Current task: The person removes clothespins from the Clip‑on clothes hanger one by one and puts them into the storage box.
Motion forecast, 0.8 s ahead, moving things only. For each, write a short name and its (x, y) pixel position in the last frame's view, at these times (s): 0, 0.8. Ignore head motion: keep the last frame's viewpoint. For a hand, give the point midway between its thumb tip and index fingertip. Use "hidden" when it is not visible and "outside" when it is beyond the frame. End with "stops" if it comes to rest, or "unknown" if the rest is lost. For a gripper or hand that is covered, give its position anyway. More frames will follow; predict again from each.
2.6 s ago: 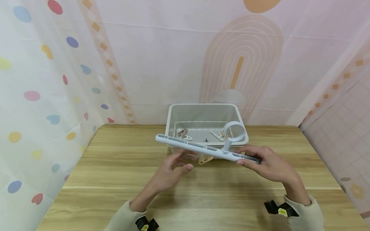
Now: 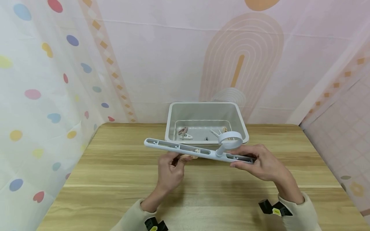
pale orange clothespin: (190, 157) (174, 156)

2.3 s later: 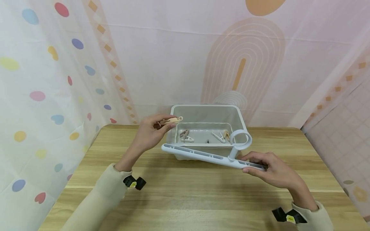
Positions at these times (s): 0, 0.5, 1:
pale orange clothespin: (172, 121) (180, 111) (185, 105)
left hand: (168, 122) (175, 113) (180, 107)

